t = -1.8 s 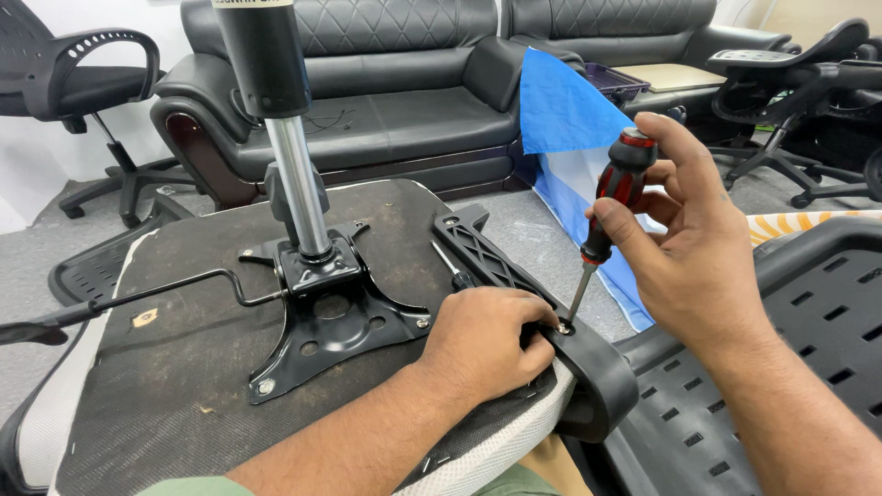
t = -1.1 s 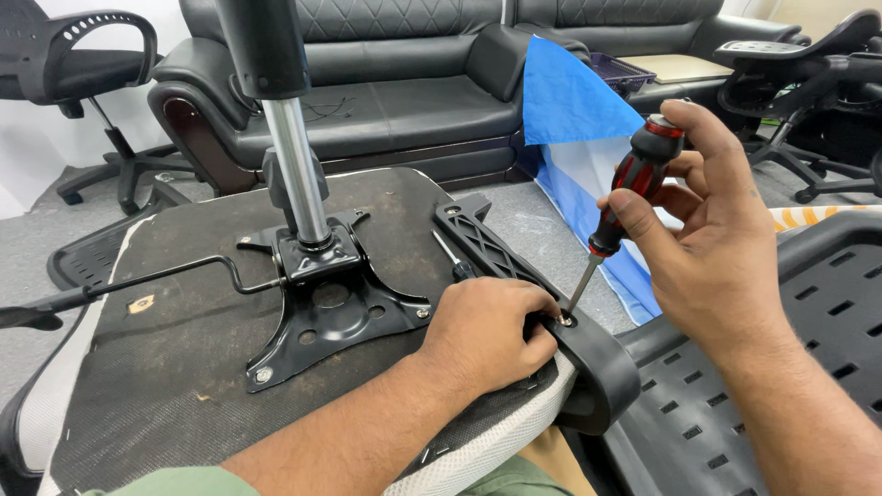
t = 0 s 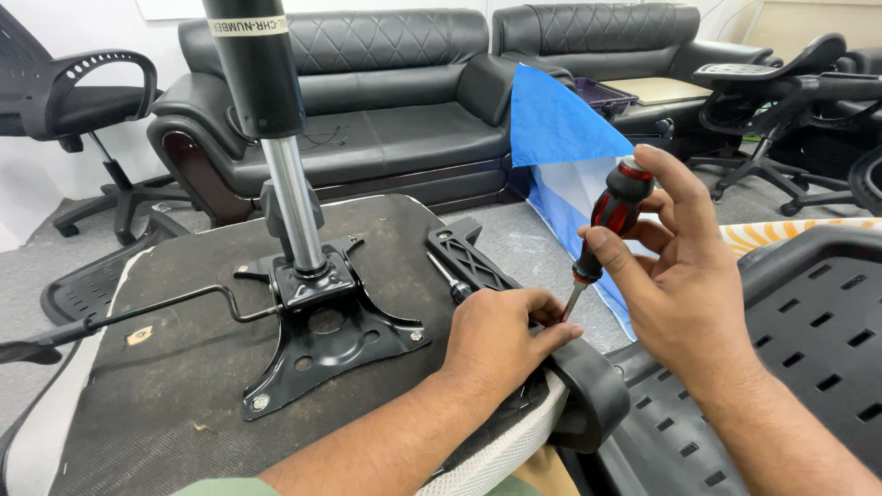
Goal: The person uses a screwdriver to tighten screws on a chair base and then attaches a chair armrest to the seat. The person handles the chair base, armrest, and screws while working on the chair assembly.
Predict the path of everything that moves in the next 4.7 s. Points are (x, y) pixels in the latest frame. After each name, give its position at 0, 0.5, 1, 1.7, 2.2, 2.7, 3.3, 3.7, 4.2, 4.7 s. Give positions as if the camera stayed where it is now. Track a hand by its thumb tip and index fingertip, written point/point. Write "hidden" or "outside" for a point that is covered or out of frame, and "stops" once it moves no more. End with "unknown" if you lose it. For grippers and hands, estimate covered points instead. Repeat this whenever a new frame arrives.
red and black screwdriver: (605, 230) (588, 230) (598, 231) (575, 233) (583, 230) (595, 229) (588, 230) (603, 231) (579, 228) (599, 227)
left hand: (581, 332)/(558, 321) (570, 328)/(557, 325) (572, 332)/(556, 323) (574, 338)/(557, 321) (569, 328)/(559, 320) (571, 329)/(559, 320) (568, 331)/(559, 320) (548, 314)/(554, 302) (567, 332)/(553, 323) (567, 332)/(557, 314)
right hand: (592, 244)/(641, 154) (599, 229)/(607, 160) (587, 227)/(619, 161) (564, 234)/(576, 162) (606, 208)/(588, 146) (580, 226)/(601, 151) (597, 220)/(594, 153) (587, 220)/(615, 150) (581, 216)/(583, 152) (578, 218)/(618, 148)

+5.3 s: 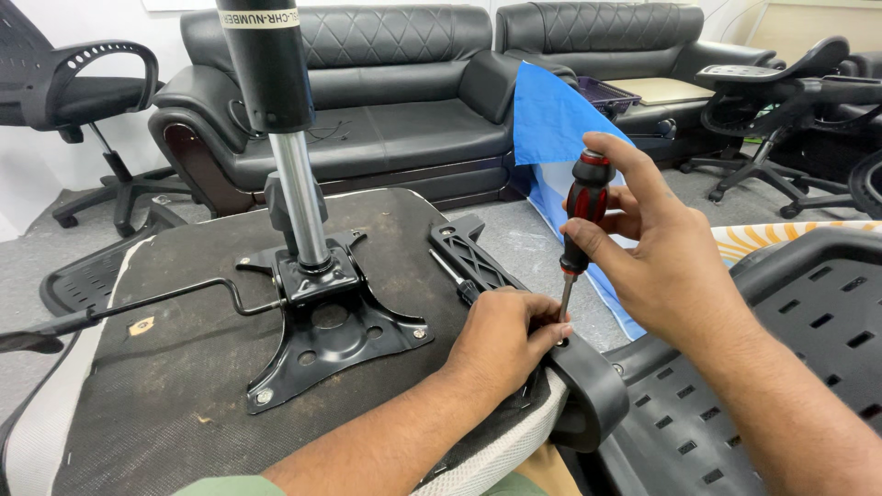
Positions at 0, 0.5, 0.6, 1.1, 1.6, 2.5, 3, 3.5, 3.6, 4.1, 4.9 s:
red and black screwdriver: (582, 226) (590, 226) (588, 224) (586, 229) (599, 229) (607, 227) (584, 231) (595, 232) (589, 233) (587, 230) (578, 229)
left hand: (571, 330)/(563, 323) (568, 329)/(567, 317) (566, 330)/(565, 318) (566, 344)/(558, 315) (569, 359)/(556, 317) (570, 356)/(557, 319) (574, 339)/(555, 325) (568, 337)/(559, 322) stops
right hand: (568, 235)/(589, 141) (559, 225)/(604, 143) (562, 231)/(606, 148) (589, 228)/(603, 144) (575, 225)/(619, 155) (581, 218)/(632, 150) (592, 233)/(602, 147) (580, 231)/(619, 155) (576, 229)/(609, 147) (577, 225)/(601, 145) (572, 236)/(590, 149)

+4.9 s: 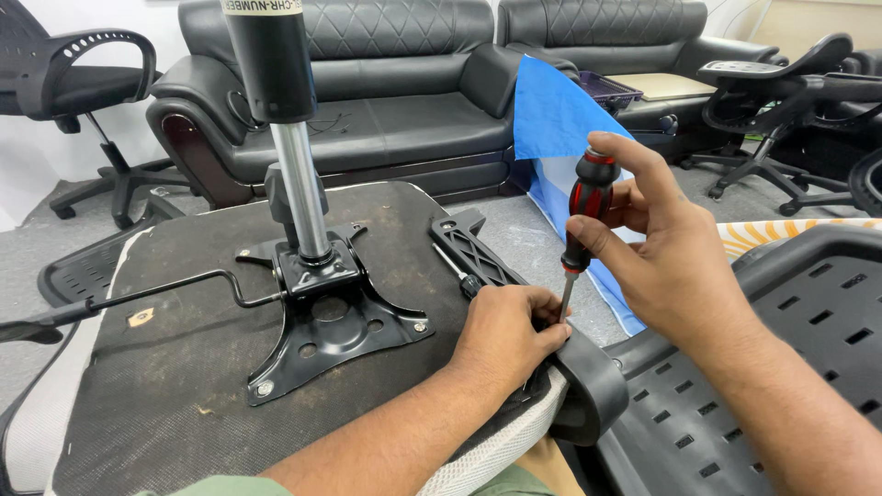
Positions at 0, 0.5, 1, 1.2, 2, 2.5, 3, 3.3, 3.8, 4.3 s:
red and black screwdriver: (583, 225) (581, 224) (572, 225) (578, 223) (520, 222) (475, 286) (452, 304) (441, 286) stops
left hand: (567, 332)/(562, 319) (567, 332)/(563, 315) (566, 333)/(564, 316) (565, 332)/(561, 315) (589, 377)/(539, 286) (535, 388)/(472, 331) (472, 346)/(456, 323) (447, 320)/(443, 317) (450, 325)/(446, 318) (448, 321)/(439, 316)
right hand: (576, 232)/(596, 144) (562, 224)/(594, 145) (554, 223)/(579, 145) (549, 215)/(596, 148) (487, 203)/(508, 143) (463, 281)/(466, 238) (462, 300)/(457, 278) (450, 360)/(455, 324) (457, 374)/(464, 331) (455, 366)/(452, 283)

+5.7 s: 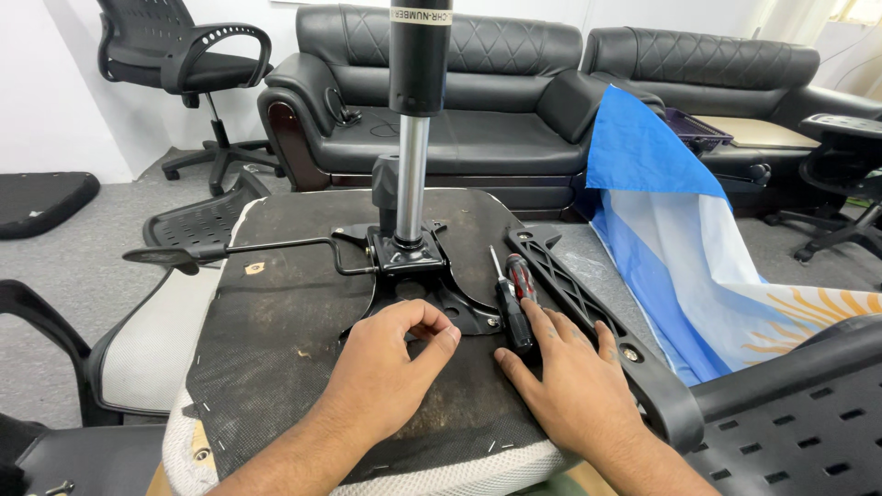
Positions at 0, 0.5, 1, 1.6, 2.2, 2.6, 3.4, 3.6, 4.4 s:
black-handled screwdriver: (511, 309) (511, 309) (511, 309) (511, 309) (511, 309) (511, 309) (511, 297) (512, 296) (505, 283)
left hand: (456, 332)/(447, 335) (443, 335)/(429, 331) (437, 328)/(422, 319) (421, 327)/(400, 303) (404, 363)/(385, 330) (402, 362)/(381, 328) (357, 357)/(345, 309) (359, 353)/(345, 312) (362, 352)/(357, 339)
right hand: (501, 358)/(531, 295) (503, 357)/(533, 295) (504, 357)/(532, 295) (505, 355)/(534, 293) (512, 348)/(533, 289) (510, 346)/(532, 283) (522, 328)/(542, 289) (523, 326)/(543, 288) (499, 324)/(500, 294)

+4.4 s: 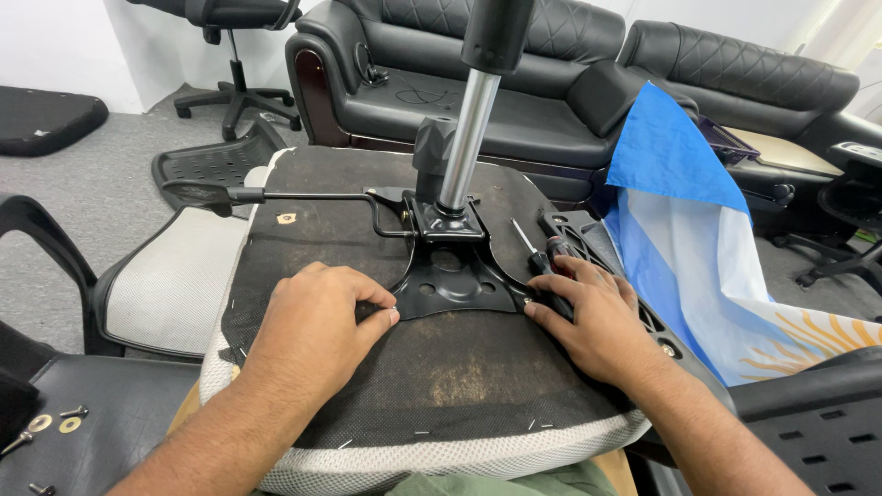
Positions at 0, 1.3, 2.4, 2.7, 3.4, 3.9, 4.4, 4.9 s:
black-handled screwdriver: (543, 270) (547, 270) (529, 239) (522, 213) (539, 202) stops
left hand: (395, 321)/(389, 307) (396, 322)/(378, 302) (393, 319)/(366, 301) (397, 317)/(375, 282) (394, 318)/(391, 284) stops
right hand: (529, 311)/(530, 281) (526, 296)/(521, 278) (505, 277)/(513, 271) (501, 236)/(490, 226) (474, 199)/(467, 201) (480, 208)/(496, 178) (492, 189)/(485, 178) (489, 204)/(492, 194)

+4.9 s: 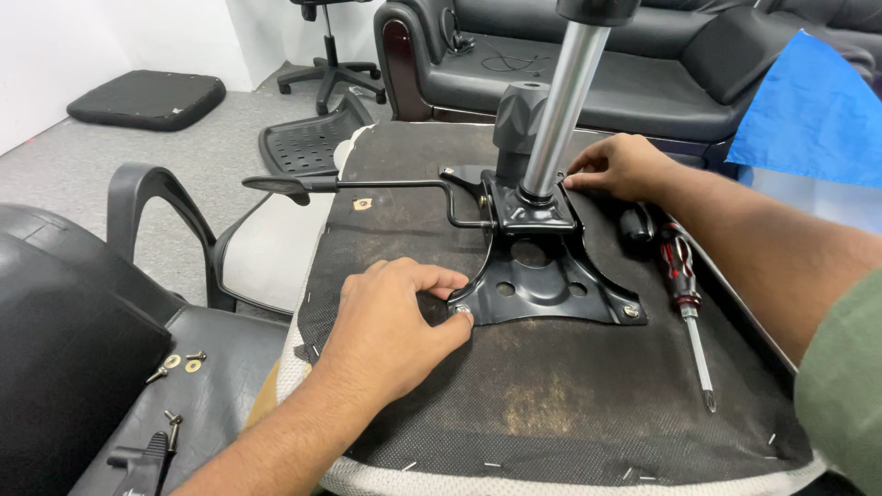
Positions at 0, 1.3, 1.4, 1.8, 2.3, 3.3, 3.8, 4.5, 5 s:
red and black screwdriver: (684, 289) (684, 289) (684, 289) (684, 289) (684, 289) (684, 289) (684, 289) (658, 266) (646, 205)
left hand: (468, 319)/(462, 282) (471, 289)/(458, 287) (471, 287)/(458, 288) (475, 290)/(456, 294) (465, 295)/(452, 286) (464, 287)/(450, 284) (462, 294)/(447, 272) (465, 304)/(448, 280) (473, 307)/(457, 285)
right hand: (569, 188)/(573, 175) (556, 185)/(550, 169) (556, 186)/(551, 167) (564, 189)/(554, 174) (572, 134)/(557, 133) (576, 161)/(555, 161) (557, 255)/(555, 214) (637, 278)/(659, 223) (612, 202)/(652, 215)

